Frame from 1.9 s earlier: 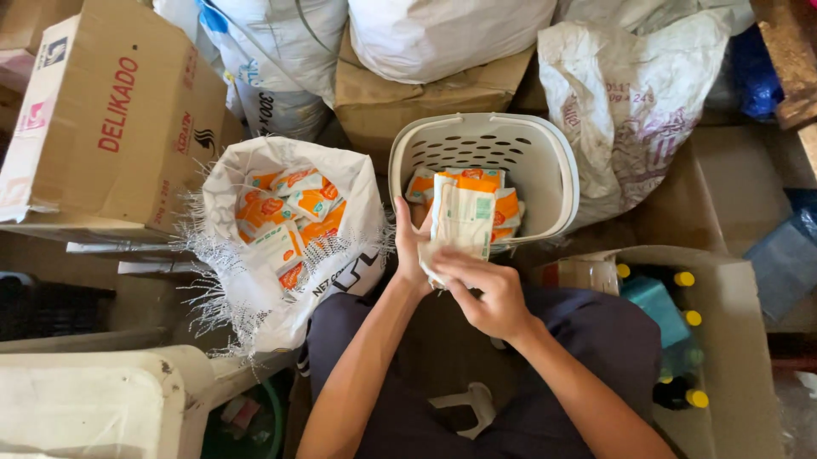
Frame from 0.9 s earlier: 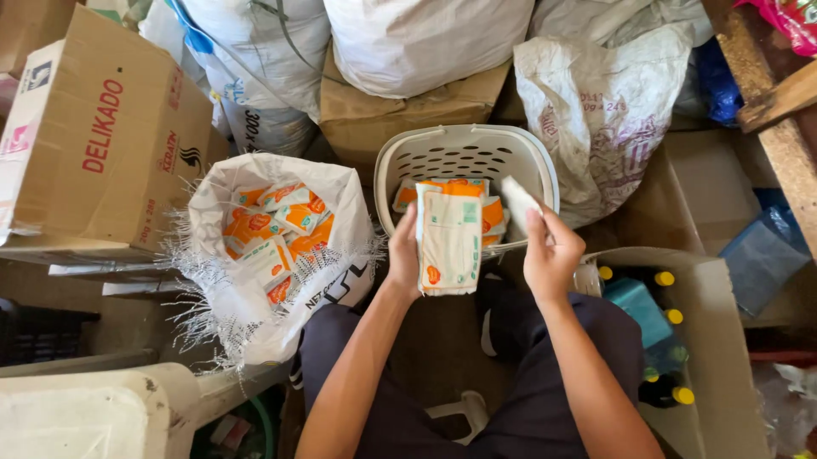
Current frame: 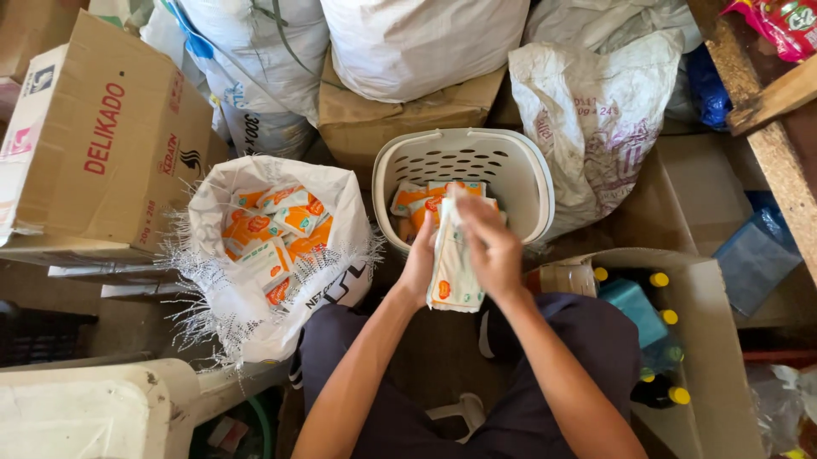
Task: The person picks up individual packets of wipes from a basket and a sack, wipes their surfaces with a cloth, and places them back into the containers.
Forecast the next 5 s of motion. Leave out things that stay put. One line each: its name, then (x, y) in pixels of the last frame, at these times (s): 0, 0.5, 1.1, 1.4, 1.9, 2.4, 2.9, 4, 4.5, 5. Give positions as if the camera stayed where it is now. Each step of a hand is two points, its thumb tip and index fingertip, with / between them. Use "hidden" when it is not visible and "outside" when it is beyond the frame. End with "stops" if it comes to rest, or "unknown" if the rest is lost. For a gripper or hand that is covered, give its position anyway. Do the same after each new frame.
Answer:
small white cloth: (456, 201) (499, 236) (493, 248) (492, 225) (445, 240) (440, 190) (444, 182) (392, 268) (407, 241) (392, 241)
orange and white wipes packet: (456, 259) (441, 237) (420, 225) (418, 239) (421, 239) (423, 245) (420, 245) (421, 235) (422, 236) (426, 224)
left hand: (429, 209)/(467, 219) (415, 197)/(450, 202) (384, 198)/(412, 193) (408, 206)/(450, 226) (361, 211)/(428, 193) (401, 212)/(440, 213) (405, 226)/(437, 222) (375, 218)/(419, 208) (380, 220)/(426, 210) (394, 224)/(423, 225)
right hand: (465, 224)/(455, 209) (513, 235)/(504, 243) (508, 237)/(500, 235) (510, 232)/(500, 225) (433, 266)/(426, 246) (422, 266)/(429, 200) (421, 258)/(430, 197) (402, 351)/(391, 257) (416, 295)/(407, 236) (392, 297)/(395, 228)

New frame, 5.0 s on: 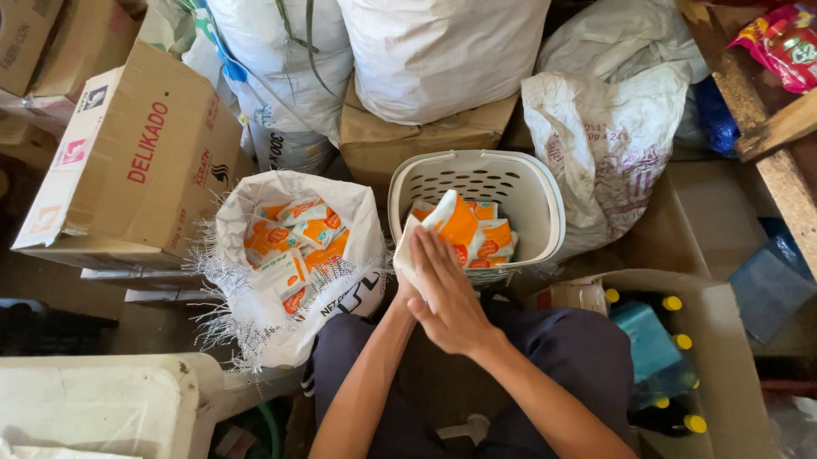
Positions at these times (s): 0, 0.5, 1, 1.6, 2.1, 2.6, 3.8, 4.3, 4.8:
small white cloth: (407, 249) (474, 214) (537, 235) (528, 255) (501, 246) (521, 257) (516, 252) (504, 231) (403, 268)
orange and white wipes packet: (439, 235) (438, 254) (412, 235) (474, 218) (456, 232) (491, 240) stops
orange and white wipes packet: (281, 275) (281, 275) (281, 275) (281, 275) (281, 275) (281, 275) (292, 245) (419, 247) (445, 255)
left hand: (408, 235)/(436, 236) (412, 231)/(443, 226) (375, 216)/(409, 201) (405, 215)/(432, 221) (380, 217)/(405, 216) (340, 195)/(349, 204) (223, 293)/(299, 204) (414, 249)/(402, 240) (387, 246)/(430, 240)
right hand: (406, 302)/(410, 236) (464, 238)/(474, 207) (557, 229)/(547, 228) (523, 216)/(514, 215) (490, 236)/(504, 241) (504, 252)/(521, 260) (507, 245)/(514, 243) (520, 234)/(516, 236) (405, 328)/(404, 270)

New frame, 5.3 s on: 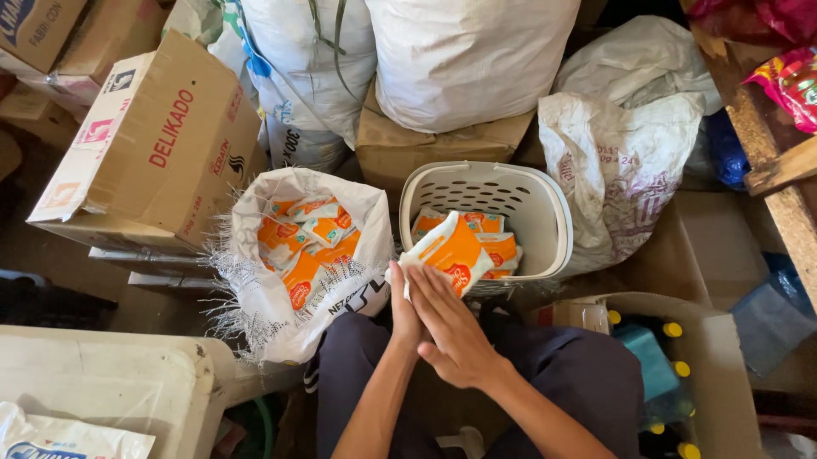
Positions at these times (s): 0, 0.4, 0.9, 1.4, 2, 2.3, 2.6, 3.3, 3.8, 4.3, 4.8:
small white cloth: (403, 273) (452, 234) (454, 234) (456, 234) (456, 238) (418, 274) (455, 227) (398, 295) (458, 237) (487, 261) (501, 266)
orange and white wipes packet: (447, 258) (425, 274) (436, 261) (436, 281) (422, 269) (445, 262) (436, 276) (450, 279) (437, 287) (447, 274) (424, 288)
left hand: (397, 262)/(439, 276) (396, 253)/(429, 250) (395, 260)/(425, 255) (393, 261)/(425, 243) (362, 274)/(413, 242) (410, 265)/(434, 256) (425, 268)/(444, 252) (382, 268)/(431, 262) (390, 261)/(443, 249) (411, 274)/(395, 247) (376, 266)/(414, 246)
right hand: (419, 352)/(408, 277) (448, 276)/(450, 230) (418, 322)/(417, 254) (463, 267)/(458, 234) (445, 298)/(453, 242) (424, 360)/(417, 277) (444, 283)/(450, 231) (415, 368)/(399, 293) (449, 297)/(446, 248) (479, 270)/(473, 256) (517, 258)/(507, 251)

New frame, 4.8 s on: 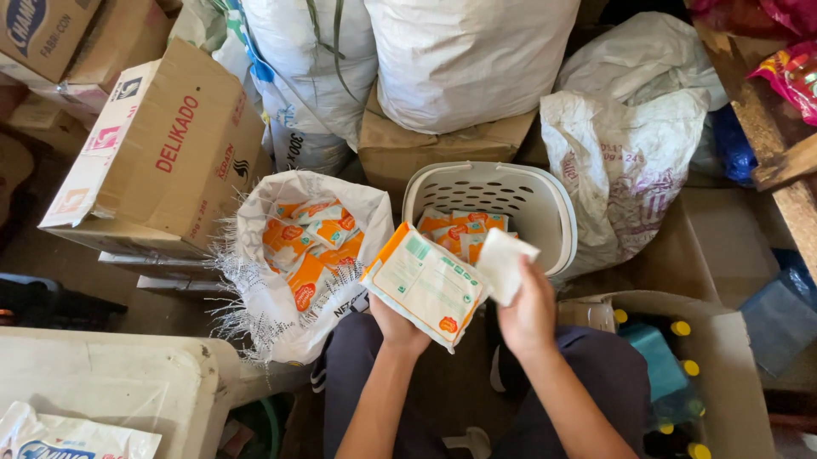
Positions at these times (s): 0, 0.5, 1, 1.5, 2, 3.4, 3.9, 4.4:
small white cloth: (503, 264) (437, 257) (426, 257) (433, 258) (432, 257) (419, 262) (478, 256) (430, 313)
orange and white wipes packet: (425, 286) (454, 271) (445, 266) (420, 281) (400, 273) (437, 287) (435, 293) (404, 278)
left hand: (377, 264)/(415, 244) (403, 272)/(434, 254) (405, 266)/(443, 251) (377, 276)/(420, 242) (365, 282)/(416, 243) (429, 273)/(450, 287) (386, 262)/(434, 241) (355, 266)/(397, 233)
right hand: (519, 255)/(509, 249) (430, 302)/(435, 244) (414, 330)/(420, 262) (424, 332)/(426, 269) (419, 325)/(430, 254) (429, 329)/(413, 261) (495, 259)/(485, 263) (420, 326)/(410, 302)

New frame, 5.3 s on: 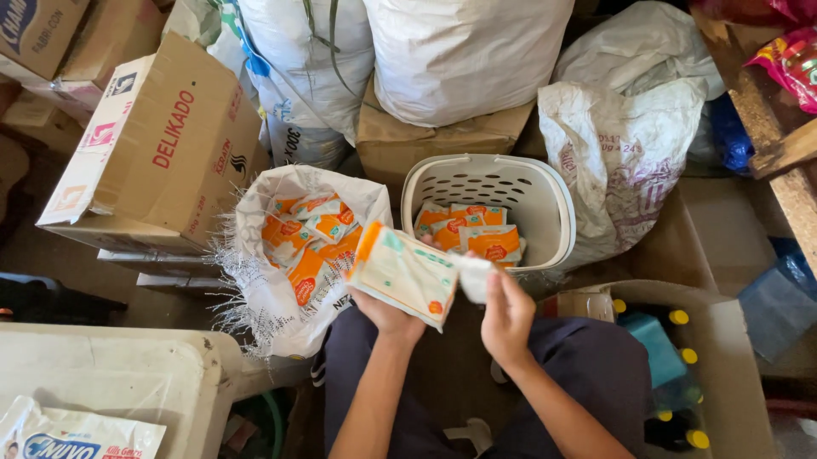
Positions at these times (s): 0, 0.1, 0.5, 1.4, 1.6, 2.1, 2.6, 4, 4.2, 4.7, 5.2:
small white cloth: (474, 277) (488, 251) (407, 305) (472, 300) (515, 267) (587, 251) (601, 253) (595, 238) (582, 240) (599, 234) (593, 241)
orange and white wipes packet: (403, 275) (429, 283) (429, 277) (398, 283) (415, 287) (497, 201) (520, 234) (506, 227) (499, 229) (502, 210) (496, 244)
left hand: (363, 254)/(423, 235) (375, 255)/(436, 238) (418, 282)/(442, 248) (371, 253)/(393, 258) (396, 261)/(404, 253) (504, 204)/(476, 169) (494, 244)/(479, 229) (513, 252)/(513, 240) (504, 247)/(508, 237) (500, 203)/(499, 207) (486, 220)/(475, 212)
right hand: (489, 278)/(474, 265) (492, 268)/(482, 250) (420, 318)/(404, 306) (472, 291)/(461, 290) (529, 250)/(518, 247) (610, 237)/(604, 232) (627, 239)/(612, 237) (618, 225)/(606, 228) (604, 229)/(591, 237) (622, 225)/(608, 237) (613, 233)/(609, 234)

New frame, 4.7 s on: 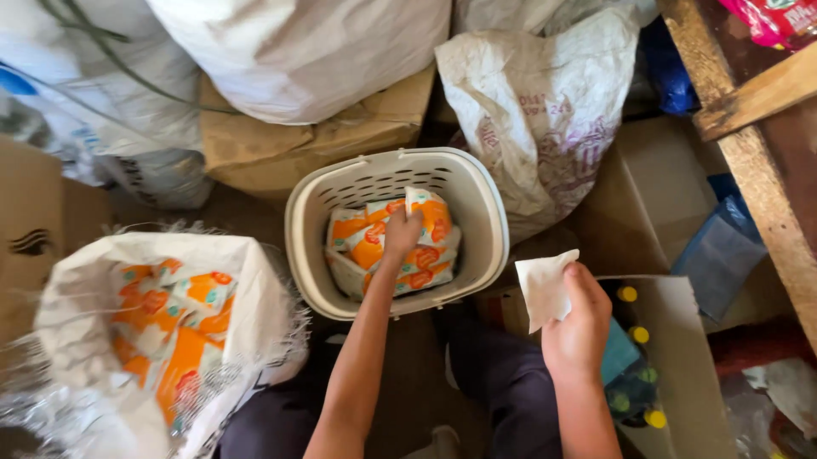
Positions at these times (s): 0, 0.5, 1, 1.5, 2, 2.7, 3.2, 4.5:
small white cloth: (545, 288) (538, 292) (530, 303) (511, 298) (488, 318) outside (308, 442) (314, 425)
orange and white wipes packet: (428, 217) (430, 252) stops
orange and white wipes packet: (184, 372) (184, 372) (184, 372) (193, 388) (179, 404) (346, 366) (366, 382) (357, 372)
left hand: (421, 216)/(422, 219) (403, 258)/(388, 245) (162, 351)/(167, 338) (198, 386)/(160, 388) (166, 447)/(133, 392) (290, 389)/(321, 353) (337, 367)/(360, 367) (316, 358)/(351, 352)
right hand: (572, 272)/(556, 292) (563, 279)/(557, 281) (549, 285)/(551, 312) (528, 280)/(523, 298) (506, 302)/(501, 298) outside outside/(295, 447) outside/(297, 424)

